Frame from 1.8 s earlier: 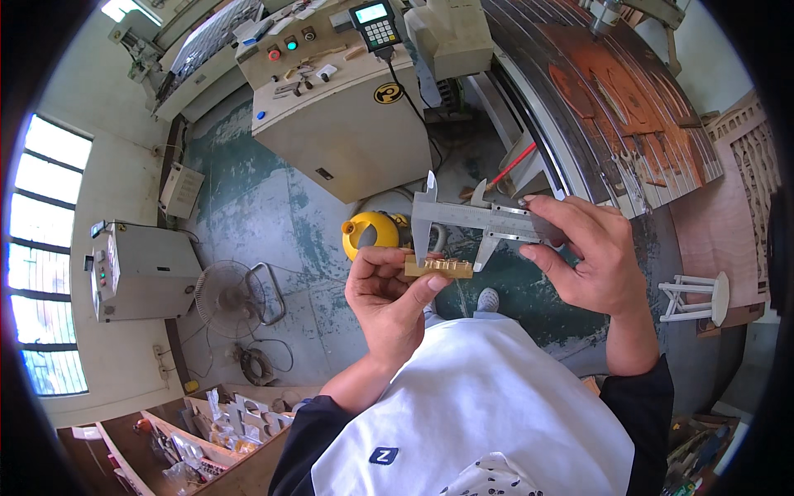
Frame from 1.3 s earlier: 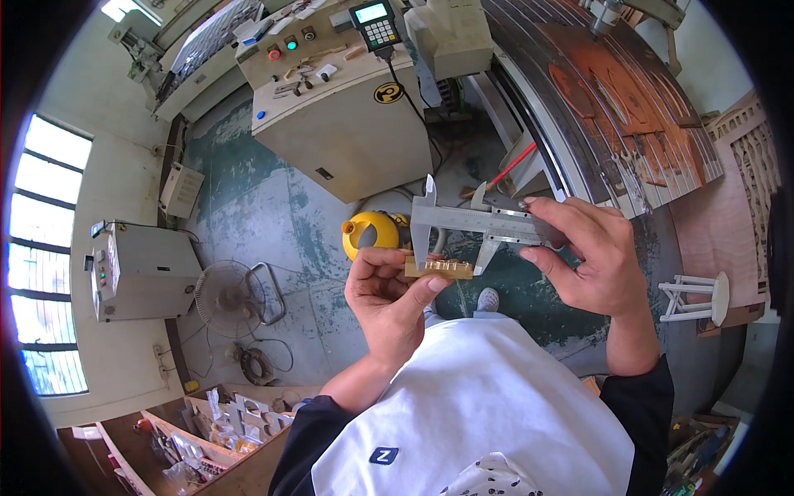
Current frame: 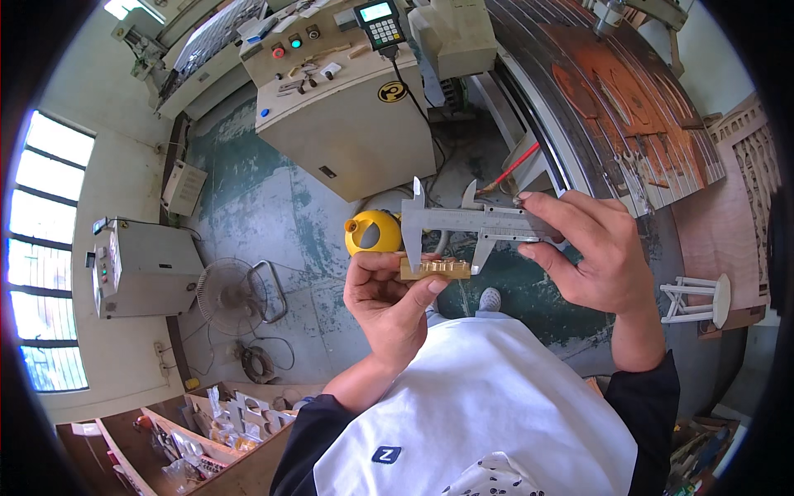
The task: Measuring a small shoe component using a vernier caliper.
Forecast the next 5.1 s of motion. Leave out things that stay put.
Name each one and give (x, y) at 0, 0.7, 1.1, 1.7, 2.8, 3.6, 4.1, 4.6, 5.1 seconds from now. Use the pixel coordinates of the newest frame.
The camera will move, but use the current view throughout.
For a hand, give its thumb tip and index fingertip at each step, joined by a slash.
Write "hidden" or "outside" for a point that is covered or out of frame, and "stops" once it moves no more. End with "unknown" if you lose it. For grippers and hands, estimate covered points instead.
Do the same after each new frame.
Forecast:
steel vernier caliper: (494, 222) (441, 221) (416, 226) (450, 208) (481, 241) (490, 229) stops
small engraved brass block: (435, 269) (395, 279) (378, 286) (377, 264) hidden (431, 258) (438, 261) (434, 266) (431, 272)
left hand: (435, 283)/(394, 263) (392, 288)/(355, 275) (378, 295)/(342, 286) (370, 264)/(365, 245) (438, 250)/(442, 246) (434, 265)/(417, 216) (444, 273)/(421, 230) (439, 277)/(411, 242) (437, 284)/(407, 248)
right hand: (532, 250)/(531, 200) (491, 242)/(466, 190) (467, 242)/(435, 195) (481, 236)/(473, 188) (506, 264)/(504, 219) (515, 256)/(519, 214) (518, 254)/(519, 213) (519, 258)/(525, 214) (516, 261)/(522, 215)

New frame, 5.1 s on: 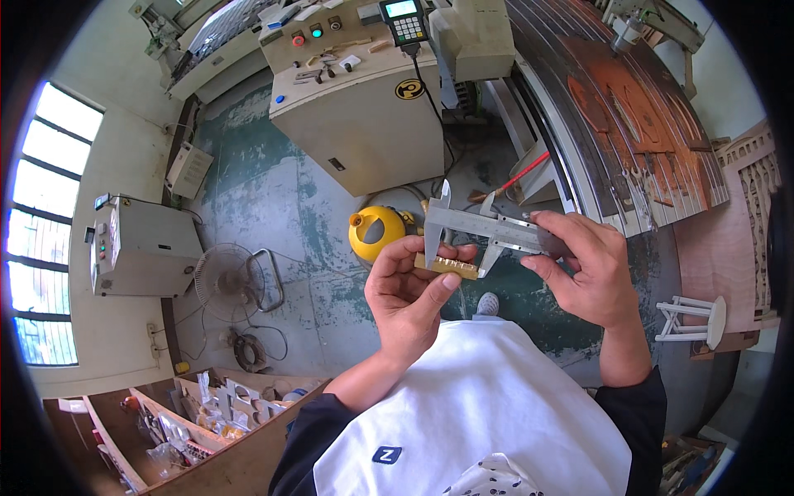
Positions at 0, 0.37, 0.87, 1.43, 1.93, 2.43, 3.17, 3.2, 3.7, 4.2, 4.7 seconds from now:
steel vernier caliper: (506, 232) (506, 232) (497, 246) (496, 257) (497, 252) (498, 253) (503, 235) (500, 234) (508, 228) (503, 216) (504, 223)
small engraved brass block: (447, 267) (446, 268) (446, 287) hidden hidden hidden hidden hidden (456, 243) (453, 242) (450, 240)
left hand: (452, 279)/(425, 242) (453, 282)/(425, 242) (431, 250)/(455, 252) (433, 247)/(455, 266) (451, 248)/(462, 266) (458, 238)/(451, 255) (457, 215)/(466, 238) (453, 213)/(465, 234) (451, 238)/(446, 216) (454, 245)/(434, 218) (448, 245)/(442, 218)
right hand: (529, 262)/(539, 217) (528, 262)/(537, 219) (522, 269)/(525, 228) (520, 247)/(515, 231) (516, 248)/(519, 239) (520, 254)/(520, 248) (506, 239)/(508, 222) (505, 241)/(506, 226) (511, 249)/(514, 237) (476, 253)/(495, 223) (496, 251)/(509, 229)

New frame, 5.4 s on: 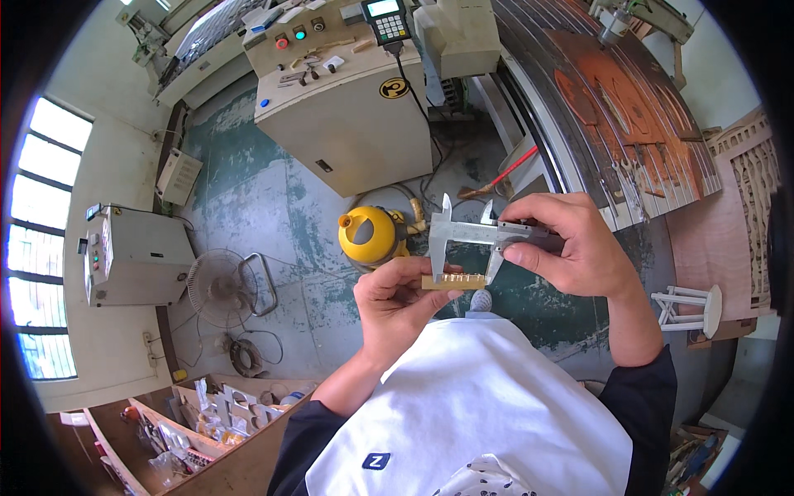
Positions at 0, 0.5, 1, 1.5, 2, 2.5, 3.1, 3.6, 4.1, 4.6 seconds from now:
steel vernier caliper: (506, 234) (503, 238) (486, 238) (416, 237) (325, 277) (308, 293) (326, 266) (296, 273) (222, 344) (205, 392)
small engraved brass block: (453, 281) (450, 287) (439, 290) (386, 298) (330, 338) (325, 349) (340, 320) (320, 330) (269, 387) (262, 421)
left hand: (452, 292)/(439, 267) (452, 298)/(440, 277) (437, 297)/(429, 278) (387, 305)/(355, 286) (342, 344)/(309, 350) (334, 357)/(304, 360) (334, 342)/(302, 332) (314, 346)/(285, 342) (274, 398)/(245, 404) (269, 432)/(243, 439)
right hand: (511, 253)/(510, 221) (510, 257)/(506, 224) (492, 259)/(486, 222) (432, 260)/(414, 223) (348, 291)/(320, 264) (330, 303)/(297, 279) (350, 278)/(322, 246) (322, 282)/(288, 252) (247, 343)/(207, 335) (227, 391)/(189, 386)

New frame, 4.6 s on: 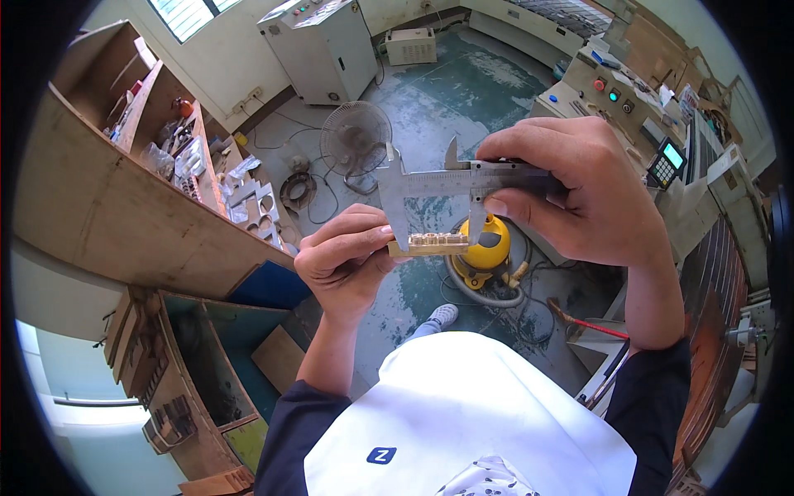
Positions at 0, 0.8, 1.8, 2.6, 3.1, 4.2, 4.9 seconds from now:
steel vernier caliper: (486, 179) (499, 182) (516, 177) (583, 265) (620, 300) (604, 334) (605, 341)
small engraved brass block: (428, 244) (438, 244) (452, 233) hidden hidden hidden hidden
left hand: (405, 256)/(389, 232) (415, 255)/(402, 230) (430, 248)/(420, 222) (547, 226)/(549, 248) (597, 255)/(592, 276) (601, 311)/(587, 305) (614, 293)/(592, 305)
right hand: (500, 202)/(491, 159) (512, 203)/(503, 160) (528, 198)/(525, 161) (593, 261)/(594, 259) (631, 296)/(634, 304) (613, 347)/(609, 344) (617, 358)/(624, 353)

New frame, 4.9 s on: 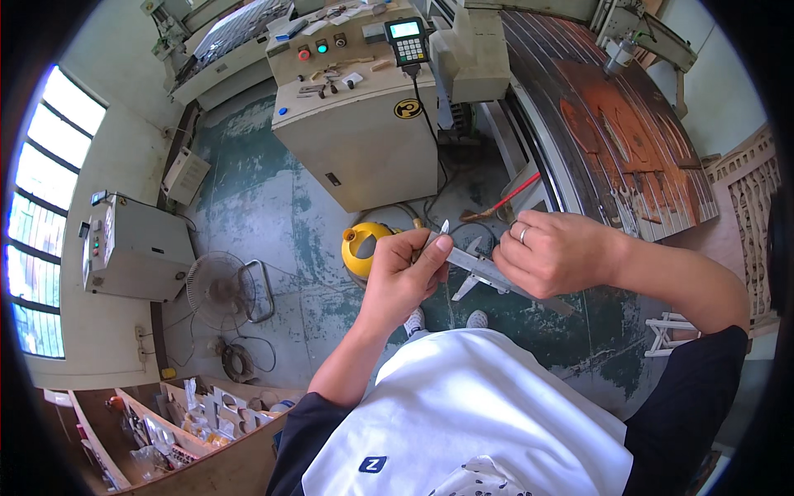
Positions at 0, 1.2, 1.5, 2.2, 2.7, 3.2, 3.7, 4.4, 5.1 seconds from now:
steel vernier caliper: (491, 273) (493, 259) (494, 261) (494, 260) (490, 257) (492, 257) (493, 256) (500, 272) (494, 268)
left hand: (447, 236)/(442, 266) (425, 237)/(441, 256) (430, 236)/(438, 272) (462, 253)/(447, 263) (453, 248)/(442, 257) (455, 245)/(451, 247) (455, 247)/(449, 257) (472, 261)/(461, 267) (466, 260)/(452, 265)
right hand: (524, 261)/(524, 252) (512, 267)/(507, 254) (509, 271)/(511, 260) (511, 270)/(515, 257) (514, 282)/(510, 241) (518, 281)/(511, 242) (521, 276)/(512, 241) (517, 261)/(519, 250) (517, 262)/(512, 257)

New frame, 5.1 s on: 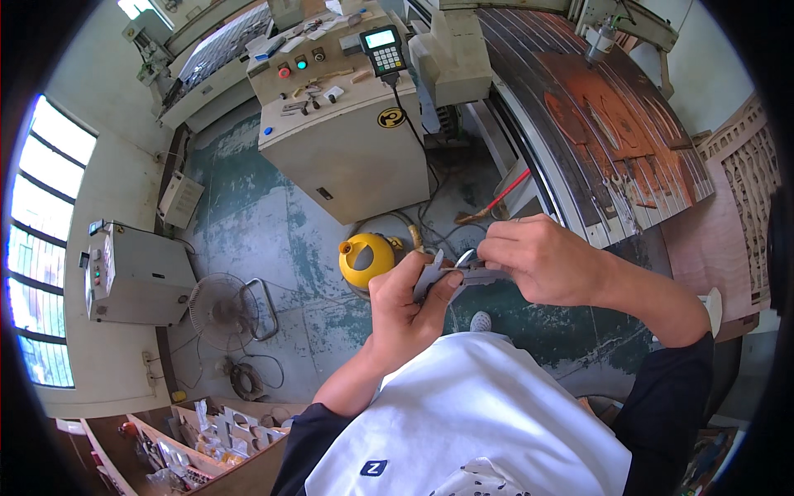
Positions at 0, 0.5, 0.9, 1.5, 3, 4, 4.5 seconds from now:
steel vernier caliper: (481, 275) (483, 237) (452, 247) (416, 277) (357, 272) (261, 357) (226, 369)
small engraved brass block: hidden (416, 270) (422, 269) (388, 305) (353, 329) (294, 401) (271, 408)
left hand: (452, 270)/(439, 276) (415, 251)/(415, 245) (424, 276)/(417, 258) (378, 316)/(365, 303) (340, 346)/(320, 337) (293, 415)/(274, 417) (277, 425)/(251, 431)
right hand: (504, 268)/(499, 263) (492, 260)/(499, 240) (449, 278)/(457, 261) (435, 304)/(429, 270) (389, 276)/(369, 247) (283, 354)/(257, 337) (247, 363)/(215, 346)

